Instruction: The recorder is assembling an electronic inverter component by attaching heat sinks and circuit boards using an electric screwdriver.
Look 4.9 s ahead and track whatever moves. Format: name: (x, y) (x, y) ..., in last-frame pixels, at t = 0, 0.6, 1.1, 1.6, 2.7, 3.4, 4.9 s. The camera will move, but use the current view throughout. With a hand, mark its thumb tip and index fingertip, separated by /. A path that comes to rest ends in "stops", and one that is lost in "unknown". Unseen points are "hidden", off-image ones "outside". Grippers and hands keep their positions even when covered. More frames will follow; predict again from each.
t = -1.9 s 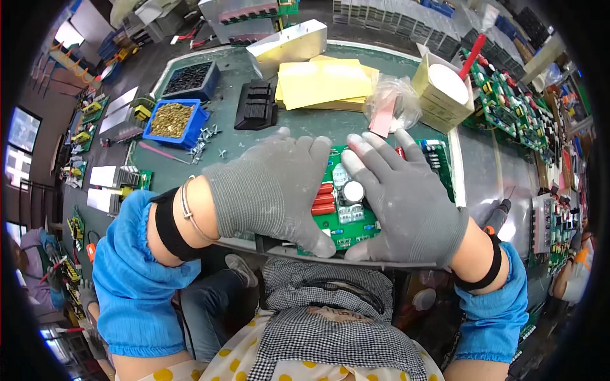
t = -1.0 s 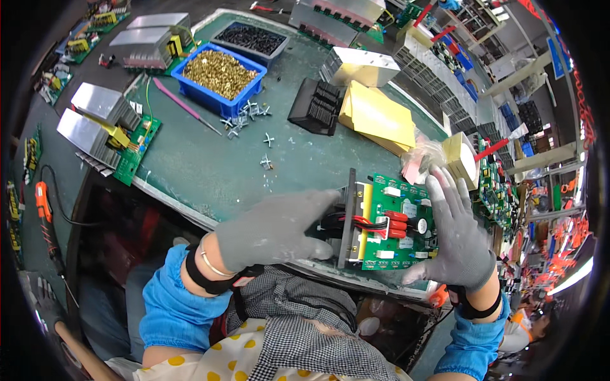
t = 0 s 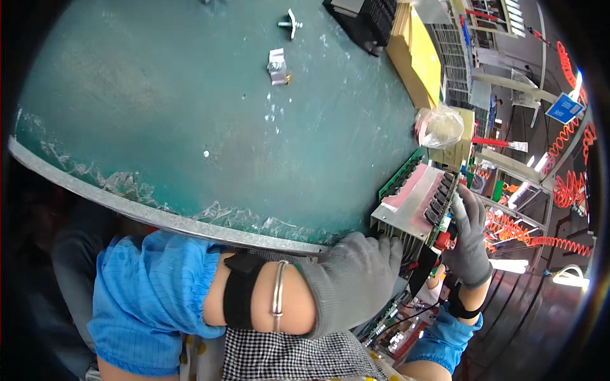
green circuit board with red capacitors: (442, 217) (452, 215) (452, 207) (443, 202) (434, 184) (432, 177) (424, 169)
left hand: (367, 278)/(381, 245) (379, 286)/(388, 260) (390, 273)/(394, 246) (403, 247)/(393, 196) (382, 203)/(399, 131) (393, 196)/(466, 71) (387, 203)/(440, 126)
right hand: (444, 240)/(452, 194) (442, 235)/(457, 195) (445, 225)/(461, 178) (424, 234)/(460, 152) (411, 212)/(457, 135) (409, 207)/(460, 130) (398, 206)/(438, 141)

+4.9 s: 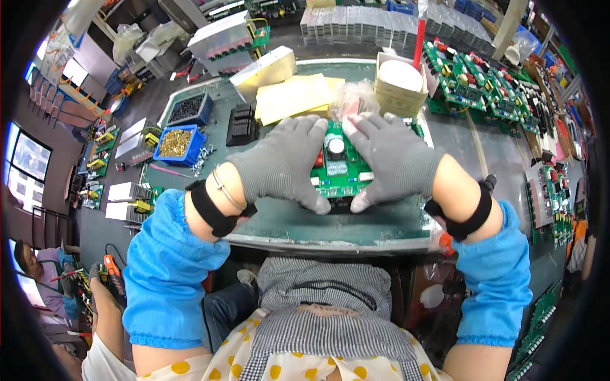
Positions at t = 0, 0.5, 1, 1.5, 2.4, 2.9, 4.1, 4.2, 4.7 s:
green circuit board with red capacitors: (351, 160) (368, 157) (368, 152) (239, 87) (198, 118) (199, 120) (204, 114) stops
left hand: (320, 209)/(322, 125) (323, 203)/(327, 121) (320, 201)/(321, 114) (287, 203)/(297, 152) (267, 202)/(274, 143) (266, 196)/(276, 147) (281, 198)/(277, 154) stops
right hand: (359, 204)/(352, 126) (411, 182)/(433, 119) (411, 180)/(435, 121) (226, 145)/(294, 48) (285, 136)/(288, 130) (329, 128)/(329, 122) (323, 141)/(324, 136) stops

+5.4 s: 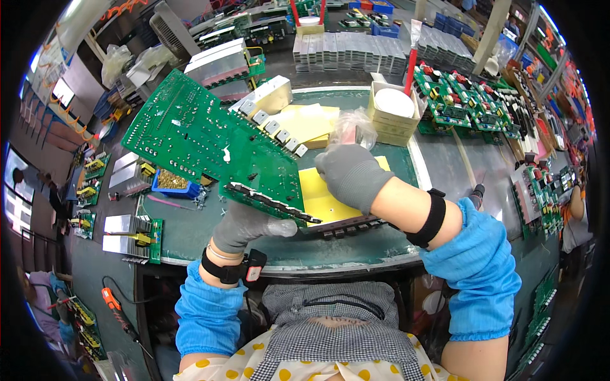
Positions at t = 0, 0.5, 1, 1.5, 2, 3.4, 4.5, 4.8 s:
green circuit board with red capacitors: (215, 146) (221, 146) (221, 140) (237, 134) (250, 129) (229, 137) (232, 137) (220, 146)
left hand: (297, 229)/(288, 181) (300, 230)/(290, 179) (303, 238)/(299, 185) (311, 241)/(307, 179) (309, 238)/(307, 169) (308, 228)/(301, 186) (309, 232)/(301, 184) (301, 243)/(301, 186)
right hand: (324, 172)/(327, 170) (305, 153)/(300, 141) (284, 153)/(279, 143) (289, 145)/(290, 138) (292, 140)/(292, 139) (369, 166)/(367, 165) (363, 169)/(363, 165) (353, 171)/(351, 155)

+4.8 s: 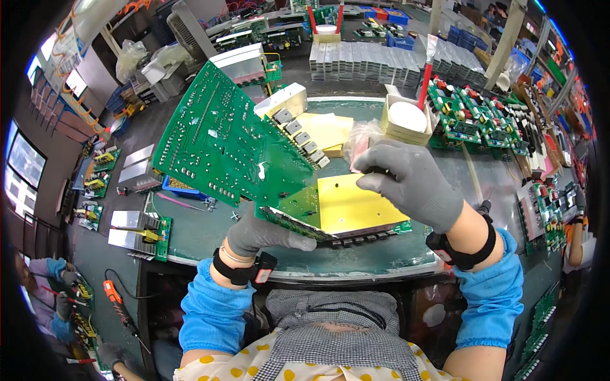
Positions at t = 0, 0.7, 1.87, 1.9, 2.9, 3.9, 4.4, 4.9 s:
green circuit board with red capacitors: (236, 150) (239, 141) (244, 141) (244, 141) (246, 142) (240, 143) (239, 143) (248, 137)
left hand: (311, 250)/(313, 195) (311, 244)/(311, 179) (313, 241)/(310, 187) (312, 241)/(311, 187) (314, 244)/(312, 187) (303, 245)/(306, 191) (306, 238)/(304, 187) (313, 238)/(309, 184)
right hand: (365, 183)/(364, 167) (311, 193)/(290, 184) (350, 220)/(343, 216) (349, 221)/(342, 217) (344, 225)/(335, 217) (324, 220)/(311, 204) (325, 210)/(326, 200) (386, 204)/(386, 196)

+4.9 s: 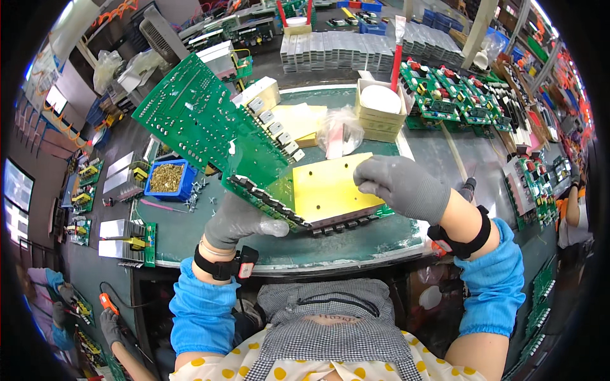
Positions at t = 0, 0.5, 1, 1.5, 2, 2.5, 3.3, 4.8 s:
green circuit board with red capacitors: (217, 133) (227, 131) (229, 131) (237, 128) (371, 138) (350, 177) (343, 191) (352, 189)
left hand: (289, 228)/(283, 175) (297, 232)/(288, 178) (300, 233)/(291, 177) (299, 234)/(292, 182) (317, 234)/(300, 134) (319, 227)/(311, 145) (305, 243)/(297, 157) (314, 237)/(300, 159)
right hand: (363, 188)/(362, 180) (361, 198)/(355, 188) (362, 194)/(354, 188) (366, 202)/(356, 192) (471, 108)/(463, 83) (376, 211)/(355, 126) (372, 229)/(331, 160) (383, 220)/(365, 149)

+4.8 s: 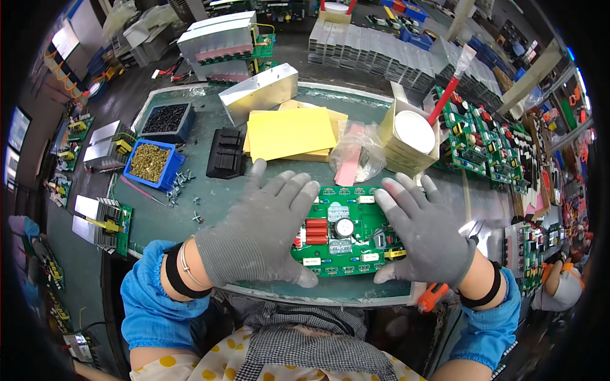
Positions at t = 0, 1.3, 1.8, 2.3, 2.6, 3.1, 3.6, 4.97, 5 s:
left hand: (304, 277)/(308, 185) (254, 260)/(237, 179) (256, 284)/(264, 247) (269, 286)/(271, 247) (274, 287)/(271, 245) (279, 295)/(278, 246) (281, 295)/(282, 251) (286, 283)/(286, 236) (286, 283)/(286, 235)
right hand: (381, 274)/(386, 192) (441, 307)/(487, 253) (383, 281)/(392, 257) (390, 250)/(389, 237) (377, 250)/(382, 238) (362, 244)/(368, 225) (372, 269)/(382, 256) (365, 230)/(367, 223) (365, 230)/(368, 224)

